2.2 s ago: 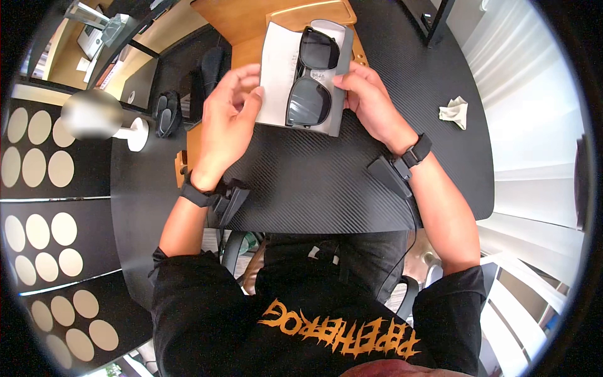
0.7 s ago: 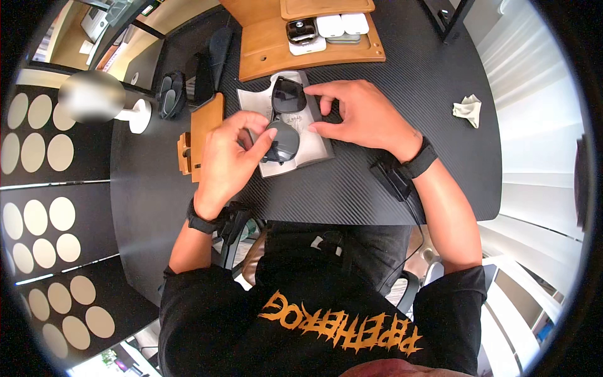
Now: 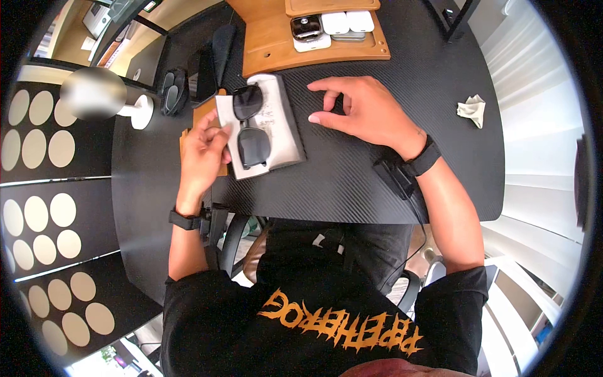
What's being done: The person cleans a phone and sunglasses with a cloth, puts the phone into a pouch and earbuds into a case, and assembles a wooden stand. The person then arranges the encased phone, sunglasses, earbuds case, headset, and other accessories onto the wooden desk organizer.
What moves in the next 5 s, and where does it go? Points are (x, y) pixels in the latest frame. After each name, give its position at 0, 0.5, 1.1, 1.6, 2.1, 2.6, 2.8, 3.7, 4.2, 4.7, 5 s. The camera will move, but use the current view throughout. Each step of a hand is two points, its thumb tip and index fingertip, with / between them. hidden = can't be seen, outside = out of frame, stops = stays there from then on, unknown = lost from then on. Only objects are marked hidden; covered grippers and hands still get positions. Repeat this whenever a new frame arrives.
black sunglasses: (250, 124) (232, 128) stops
gray glasses case: (264, 125) (245, 129) stops
small wooden tray: (332, 4) (332, 4) (332, 4) (332, 4) outside (342, 16) (363, 67) (335, 139) stops
black and silver gadget case: (307, 27) (307, 27) (307, 27) (307, 27) (307, 27) (307, 27) (307, 27) (307, 27) (302, 25) (290, 26) (354, 76)
left hand: (228, 129)/(224, 111) (208, 129)/(203, 108) (216, 130)/(208, 114) stops
right hand: (317, 121)/(315, 92) (322, 107)/(324, 84) (395, 34)/(379, 18) (410, 22)/(384, 9) (405, 4)/(377, 3) (441, 22)/(409, 19) (461, 57)/(430, 58) (378, 57)/(388, 39) (290, 39)/(319, 21) (282, 18)/(279, 29) (348, 59)/(336, 72)

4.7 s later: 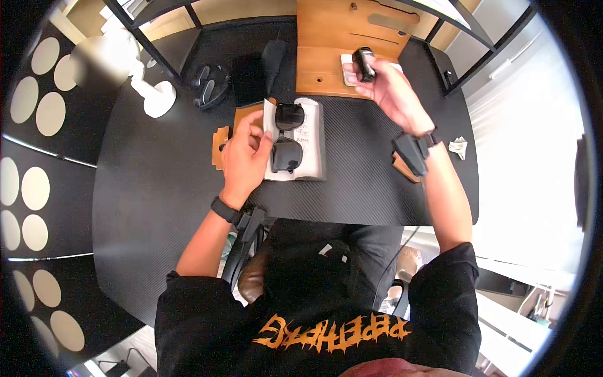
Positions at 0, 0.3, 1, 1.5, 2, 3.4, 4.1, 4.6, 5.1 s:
black and silver gadget case: (364, 65) (396, 115) (378, 142) (382, 141) (395, 142) (380, 172) stops
white AirPods case: (395, 73) (395, 73) (395, 73) (395, 73) (395, 73) (395, 73) (420, 87) (413, 131) (416, 131)
right hand: (369, 59)/(354, 65) (400, 103)/(387, 109) (371, 156)/(372, 131) (376, 155)/(378, 128) (379, 154)/(389, 121) (390, 93)/(404, 67) (430, 83)/(407, 76) (419, 125)/(400, 121) (408, 133)/(410, 121)

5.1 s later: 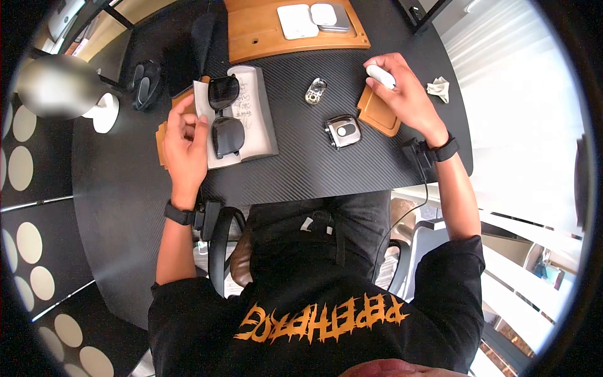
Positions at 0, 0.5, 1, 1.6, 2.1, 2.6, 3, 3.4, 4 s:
white AirPods case: (381, 76) (372, 73) (351, 95) (304, 171) (306, 169) (298, 170) (295, 171) (297, 169) (316, 146)
white earbud: hidden hidden hidden hidden (287, 166) (264, 150) (260, 161) (252, 148) (251, 135)
left hand: (203, 119)/(193, 98) (203, 119)/(193, 98) (195, 117)/(181, 100) (286, 179)/(283, 153) (282, 182)/(275, 163) (256, 164)/(253, 152) (285, 184)/(269, 165) (271, 170)/(259, 157) (269, 163)/(266, 148)
right hand: (370, 79)/(370, 65) (362, 78)/(364, 59) (347, 99)/(350, 65) (303, 172)/(280, 144) (310, 166)/(283, 128) (308, 166)/(278, 127) (301, 173)/(272, 131) (297, 185)/(276, 127) (309, 165)/(308, 119)

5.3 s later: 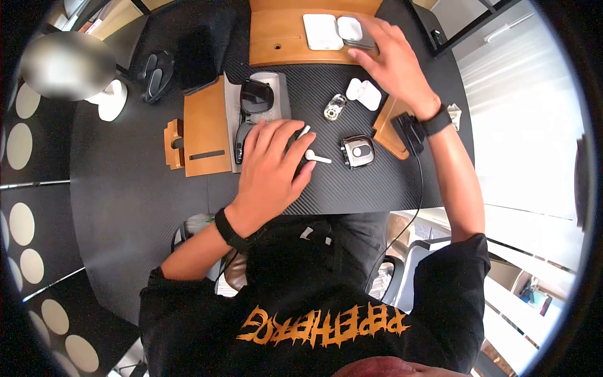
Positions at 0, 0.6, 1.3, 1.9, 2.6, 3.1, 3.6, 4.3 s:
white rounded earbuds case: (350, 28) (355, 37) (324, 153) (417, 125) (412, 121) stops
silver tin lid: (361, 35) (361, 35) (361, 35) (361, 35) (363, 33) (366, 24) (319, 179) (309, 193)
metal tin base: hidden hidden (362, 45) (362, 45) (361, 37) (362, 28) (311, 183) (299, 200)
left hand: (306, 165)/(311, 137) (307, 174)/(314, 140) (316, 166)/(312, 137) (321, 223)/(329, 206) (321, 220)/(326, 212) (318, 220)/(323, 214) (299, 205)/(295, 166) (302, 218)/(288, 169)
right hand: (355, 52)/(357, 16) (359, 41)/(358, 30) (328, 140)/(320, 137) (425, 115)/(422, 111) (354, 55)/(377, 31) (354, 42)/(374, 32) (339, 204)/(339, 170) (339, 232)/(334, 197)

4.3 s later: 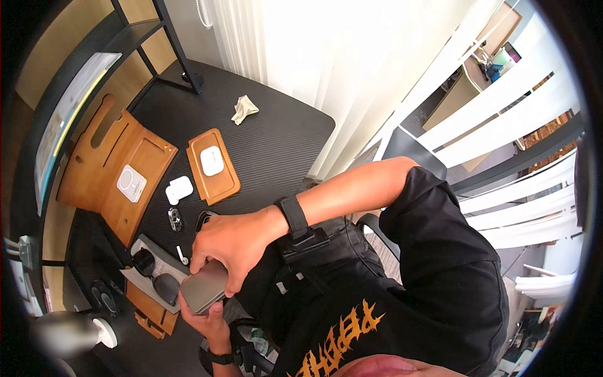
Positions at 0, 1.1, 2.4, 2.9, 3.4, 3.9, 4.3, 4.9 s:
silver tin lid: (204, 286) (225, 139) (268, 115) (259, 133) stops
metal tin base: (207, 294) (231, 146) (243, 147) stops
white magnetic battery pack: (131, 183) (131, 183) (131, 183) (131, 183) (131, 183) (124, 176) (165, 125) (190, 123)
left hand: (216, 302)/(193, 281) (210, 293)/(188, 271) (216, 290)/(194, 271) stops
right hand: (235, 290)/(211, 276) (247, 160)/(233, 120) (284, 106)/(282, 112) (284, 103)/(283, 97) (135, 207)/(141, 168) (127, 192)/(134, 164) (172, 136)/(169, 108) (200, 133)/(193, 110)

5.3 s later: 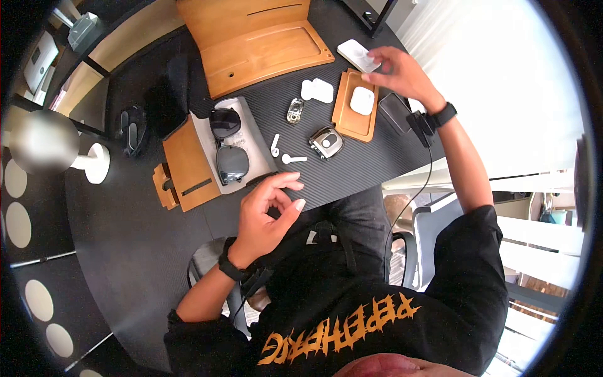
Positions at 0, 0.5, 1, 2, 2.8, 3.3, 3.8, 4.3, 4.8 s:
small wooden tray: (356, 106) (356, 106) (356, 106) (356, 106) (356, 106) (356, 106) (357, 105) (367, 93) (318, 34)
white rounded earbuds case: (363, 101) (360, 102) (342, 114) (290, 181) (294, 179) (297, 184) stops
left hand: (299, 204)/(294, 174) (299, 205)/(297, 177) (301, 204)/(294, 174) (276, 190)/(283, 181) (282, 191)/(287, 179) (287, 193)/(289, 181) unknown
right hand: (367, 74)/(373, 50) (367, 120)/(362, 91) (353, 134)/(338, 102) (307, 188)/(296, 172) (304, 172)/(293, 169) (343, 124)/(345, 88) (362, 135)/(362, 73) (371, 99)/(382, 51) (345, 31)/(338, 34)

